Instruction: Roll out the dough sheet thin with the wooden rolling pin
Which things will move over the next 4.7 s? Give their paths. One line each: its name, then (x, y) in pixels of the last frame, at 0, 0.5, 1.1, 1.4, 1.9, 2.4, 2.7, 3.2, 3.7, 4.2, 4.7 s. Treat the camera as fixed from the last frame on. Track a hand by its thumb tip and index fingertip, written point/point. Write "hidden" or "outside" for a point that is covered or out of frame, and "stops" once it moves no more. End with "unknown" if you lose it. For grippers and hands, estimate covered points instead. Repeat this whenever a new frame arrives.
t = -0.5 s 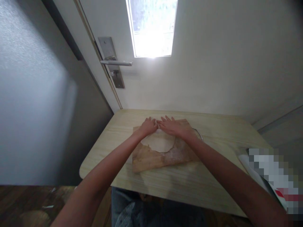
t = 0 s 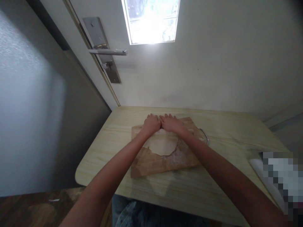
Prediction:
wooden rolling pin: (165, 129) (165, 133) (164, 133) (164, 133) (164, 136) (164, 138) (164, 138) (164, 138) (164, 140) (165, 141) (165, 143)
left hand: (159, 122)/(158, 122) (156, 121)/(157, 121) (155, 111)/(156, 113) (156, 111)/(157, 114) (157, 113)/(159, 116) (157, 117)/(159, 117) (158, 118)/(159, 117) (158, 119)/(160, 118) (157, 122)/(160, 122) (158, 125)/(160, 123) (157, 129)/(159, 121)
right hand: (160, 122)/(160, 118) (159, 115)/(156, 114) (159, 115)/(155, 114) (159, 116)/(154, 113) (159, 119)/(155, 115) (158, 122)/(154, 117) (158, 122)/(155, 116) (159, 122)/(156, 116) (157, 125)/(154, 120) (157, 130)/(153, 121) (158, 132)/(153, 123)

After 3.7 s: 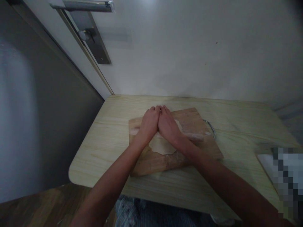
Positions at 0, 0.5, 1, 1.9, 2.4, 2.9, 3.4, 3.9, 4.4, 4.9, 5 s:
wooden rolling pin: (166, 134) (166, 135) (167, 138) (165, 144) (166, 152) (166, 161) (166, 161) (166, 139) (166, 137) stops
left hand: (158, 114)/(161, 113) (158, 118)/(161, 114) (158, 122)/(160, 113) (154, 130)/(156, 120) (154, 145)/(154, 129) (153, 160)/(152, 144) (146, 164)/(147, 155) (153, 147)/(143, 142) (154, 144)/(143, 140) (155, 141)/(144, 142) (155, 140)/(144, 142)
right hand: (158, 117)/(154, 110) (158, 123)/(153, 112) (159, 126)/(154, 115) (158, 134)/(151, 122) (157, 147)/(151, 138) (165, 173)/(153, 160) (185, 165)/(181, 156) (185, 140)/(186, 137) (179, 133)/(188, 136) stops

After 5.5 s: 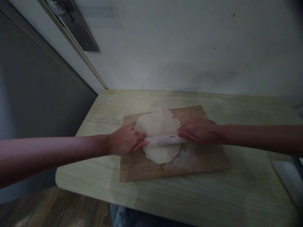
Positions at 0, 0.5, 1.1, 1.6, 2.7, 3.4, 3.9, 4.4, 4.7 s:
wooden rolling pin: (162, 140) (163, 143) (163, 143) (163, 142) (164, 146) (164, 148) (165, 148) (164, 145) (163, 145)
left hand: (148, 143)/(138, 144) (147, 148)/(140, 147) (148, 151)/(141, 147) (152, 152)/(142, 143) (152, 154)/(144, 149) (153, 155)/(145, 151) (154, 157)/(146, 149) (154, 157)/(146, 148) (153, 153)/(145, 149)
right hand: (177, 134)/(186, 140) (178, 139)/(184, 141) (178, 142)/(183, 140) (175, 142)/(183, 139) (176, 149)/(183, 144) (176, 154)/(183, 145) (176, 152)/(183, 145) (176, 146)/(182, 141) (175, 147)/(182, 144)

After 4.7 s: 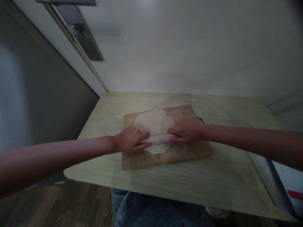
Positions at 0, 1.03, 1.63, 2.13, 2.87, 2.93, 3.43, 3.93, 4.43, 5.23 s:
wooden rolling pin: (159, 139) (160, 142) (160, 140) (159, 141) (162, 145) (161, 143) (159, 143) (160, 143) stops
left hand: (150, 145)/(143, 143) (150, 149)/(144, 145) (149, 147)/(142, 143) (149, 147)/(142, 145) (151, 151)/(144, 148) stops
right hand: (169, 139)/(175, 138) (168, 145)/(175, 139) (171, 136)/(178, 138) (170, 137)/(178, 140) (172, 142)/(177, 141) (172, 141)/(176, 141) (173, 140)/(177, 139) (172, 145)/(179, 143) (172, 147)/(180, 145) (172, 149)/(179, 143)

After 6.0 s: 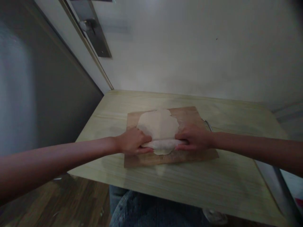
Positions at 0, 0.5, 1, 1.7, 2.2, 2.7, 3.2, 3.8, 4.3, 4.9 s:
wooden rolling pin: (163, 144) (164, 146) (165, 147) (163, 145) (163, 148) (163, 150) (163, 149) (162, 148) (162, 150) (162, 153)
right hand: (175, 149)/(184, 146) (175, 150)/(182, 145) (176, 153)/(182, 145) (174, 150)/(182, 146) (175, 153)/(182, 149) (174, 156)/(181, 149) (174, 156)/(181, 148) (175, 153)/(182, 149) (174, 157)/(182, 154) (173, 161)/(180, 155)

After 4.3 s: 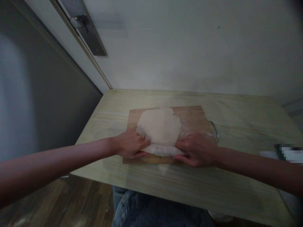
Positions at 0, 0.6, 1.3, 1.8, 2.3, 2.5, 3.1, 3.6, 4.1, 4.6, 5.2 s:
wooden rolling pin: (162, 150) (162, 153) (162, 158) (190, 121) (194, 120) (193, 121) (205, 114) (209, 114) (204, 115) (197, 116) (172, 115)
flat dough sheet: (159, 129) (159, 129) (159, 129) (159, 129) (159, 129) (158, 129) (170, 132) (157, 133) (158, 133) (160, 129) (160, 133)
left hand: (149, 154)/(143, 148) (148, 154)/(143, 148) (151, 165)/(147, 153) (140, 147)/(135, 133) (144, 116)/(141, 118) (147, 117)/(143, 117) (179, 125)/(172, 107) (166, 109)/(167, 106) (168, 158)/(176, 136) (176, 149)/(177, 129) (174, 179)/(178, 159)
right hand: (175, 157)/(183, 154) (174, 161)/(181, 155) (171, 164)/(176, 157) (192, 129)/(194, 138) (196, 131)/(196, 138) (195, 132)/(196, 138) (209, 126)/(201, 134) (211, 124)/(203, 131) (205, 126)/(200, 133) (198, 127)/(197, 135) (179, 123)/(176, 118)

